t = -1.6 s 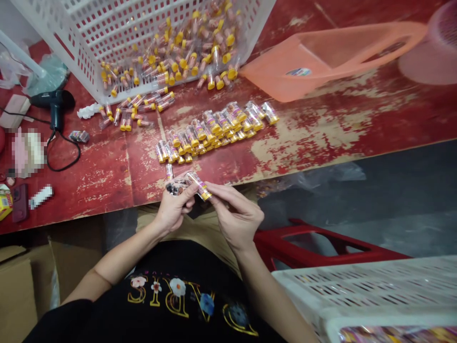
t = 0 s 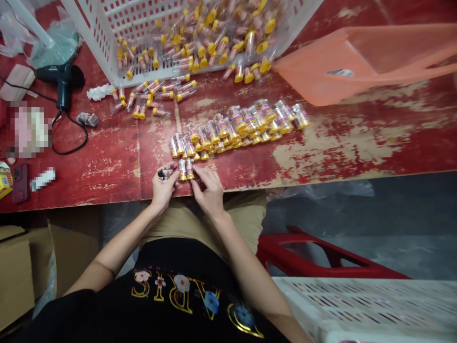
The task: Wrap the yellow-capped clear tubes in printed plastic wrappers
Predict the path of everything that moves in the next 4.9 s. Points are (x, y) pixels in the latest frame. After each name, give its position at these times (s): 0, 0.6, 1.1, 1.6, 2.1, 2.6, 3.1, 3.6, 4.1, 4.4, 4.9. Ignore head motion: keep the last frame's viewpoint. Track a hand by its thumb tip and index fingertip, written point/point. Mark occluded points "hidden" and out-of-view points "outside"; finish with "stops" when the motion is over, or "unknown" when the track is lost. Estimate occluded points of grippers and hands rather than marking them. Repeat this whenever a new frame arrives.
stack of printed plastic wrappers: (165, 174) (139, 180) (155, 172) (178, 174) (184, 178) (184, 177) (184, 179) (190, 181) (192, 186) (188, 185) (147, 186)
yellow-capped clear tube: (161, 112) (155, 119) (197, 170) (217, 181) (244, 197) (252, 196) (242, 198) (224, 193) (220, 189) (216, 185) hidden
left hand: (182, 170)/(175, 164) (141, 167)/(144, 167) (166, 163)/(165, 163) (193, 160)/(183, 168) (202, 165)/(193, 168) (200, 163)/(192, 169) (203, 164)/(193, 172) (218, 180)/(208, 171) (221, 187)/(207, 166) (209, 181)/(200, 167) (148, 174)/(150, 173)
right hand: (194, 179)/(192, 166) (152, 114)/(154, 110) (174, 170)/(179, 171) unknown

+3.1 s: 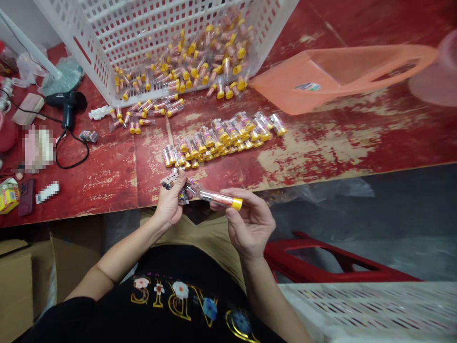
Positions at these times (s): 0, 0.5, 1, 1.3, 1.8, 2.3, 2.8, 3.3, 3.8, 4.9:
stack of printed plastic wrappers: (174, 186) (179, 187) (181, 191) (179, 191) (143, 194) (139, 182) (174, 179) (174, 183) (176, 185) (185, 189)
yellow-capped clear tube: (220, 199) (206, 196) (203, 192) (202, 189) hidden hidden hidden hidden hidden hidden
yellow-capped clear tube: hidden hidden hidden hidden hidden (167, 167) (204, 187) (226, 187) hidden (210, 193)
left hand: (188, 172)/(183, 179) (201, 184)/(194, 178) (204, 190)/(194, 173) (195, 186)/(189, 175) (144, 183)/(146, 182) (145, 168)/(141, 171) (183, 167)/(182, 168) (197, 176)/(185, 184) (190, 170)/(184, 178) (209, 185)/(201, 177)
right hand: (227, 211)/(232, 198) (214, 211)/(214, 191) (212, 203)/(212, 195) (213, 196)/(211, 190) (168, 149)/(159, 141) (148, 170)/(152, 165) (190, 181)/(191, 181) (199, 184)/(202, 178) unknown

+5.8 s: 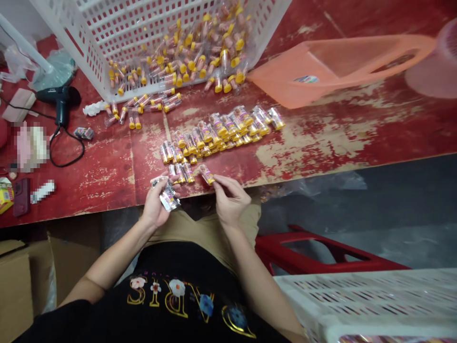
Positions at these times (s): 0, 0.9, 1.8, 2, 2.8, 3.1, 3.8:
stack of printed plastic wrappers: (166, 193) (123, 178) (136, 171) (144, 166) (171, 175) stops
yellow-capped clear tube: (206, 174) hidden hidden (192, 179) hidden hidden hidden
yellow-capped clear tube: hidden hidden (173, 164) (192, 166) (222, 186) (220, 185) (230, 186)
left hand: (170, 176)/(171, 171) (124, 166)/(122, 168) (147, 158)/(141, 160) (157, 153)/(149, 154) (186, 162)/(177, 159) stops

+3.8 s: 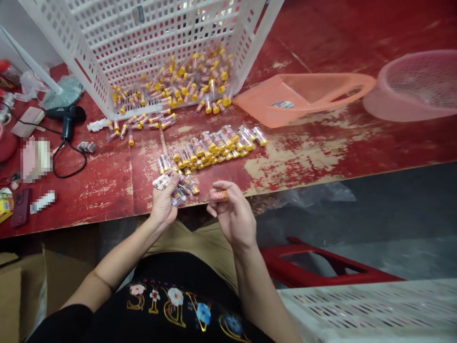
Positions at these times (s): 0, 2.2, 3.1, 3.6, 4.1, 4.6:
stack of printed plastic wrappers: (167, 186) (132, 197) (192, 175) (187, 179) (184, 183) (180, 183)
yellow-capped clear tube: (218, 195) (198, 178) stops
yellow-capped clear tube: hidden hidden (223, 173) (238, 179) (229, 175) (229, 194)
left hand: (181, 174)/(172, 170) (136, 184)/(134, 185) (198, 161)/(199, 164) (210, 172)/(196, 176) (207, 169)/(192, 177) (196, 171)/(190, 177)

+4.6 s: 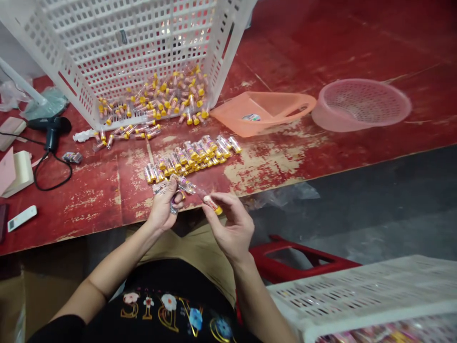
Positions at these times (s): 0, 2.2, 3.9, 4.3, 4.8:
stack of printed plastic wrappers: (166, 192) (122, 201) (156, 200) (158, 199) (162, 198)
yellow-capped clear tube: (209, 201) hidden (192, 183) stops
left hand: (179, 180)/(174, 186) (126, 189)/(125, 188) (165, 186)/(164, 186) (168, 186)/(167, 187) (180, 194)/(175, 192)

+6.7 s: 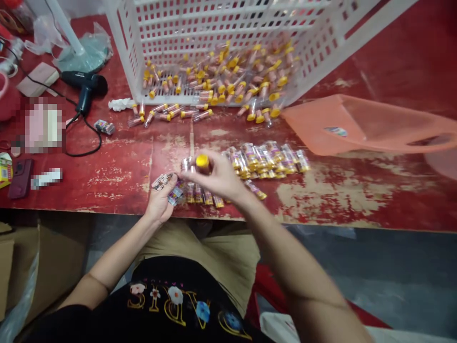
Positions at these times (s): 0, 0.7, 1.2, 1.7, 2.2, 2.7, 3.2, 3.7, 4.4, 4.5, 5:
stack of printed plastic wrappers: (168, 188) (212, 203) (220, 207) (221, 207) (228, 214) (225, 217) (191, 198) (170, 190) (224, 203) (229, 204) (218, 203)
yellow-capped clear tube: (203, 165) (284, 210) (310, 234) (268, 229) (263, 221) (300, 196) (256, 190) (256, 190) hidden hidden hidden
yellow-capped clear tube: (203, 115) (203, 115) (203, 115) (203, 115) (203, 115) (203, 115) (203, 115) (206, 106) (267, 208) (267, 206) (274, 228)
left hand: (179, 174)/(175, 174) (242, 190)/(225, 194) (251, 200)/(229, 197) (258, 207)/(239, 198) (267, 222)/(241, 191) (243, 202)/(234, 189) (202, 185)/(200, 187) (183, 177)/(176, 176) (258, 201)/(231, 198) (264, 202)/(235, 199) (251, 193)/(229, 192)
right hand: (184, 167)/(190, 164) (268, 200)/(251, 200) (301, 235)/(303, 219) (260, 242)/(277, 224) (266, 234)/(277, 230) (308, 207)/(308, 202) (274, 205)/(269, 195) (197, 106)/(196, 107) (256, 196)/(251, 198) (262, 192)/(252, 196) (275, 233)/(291, 224)

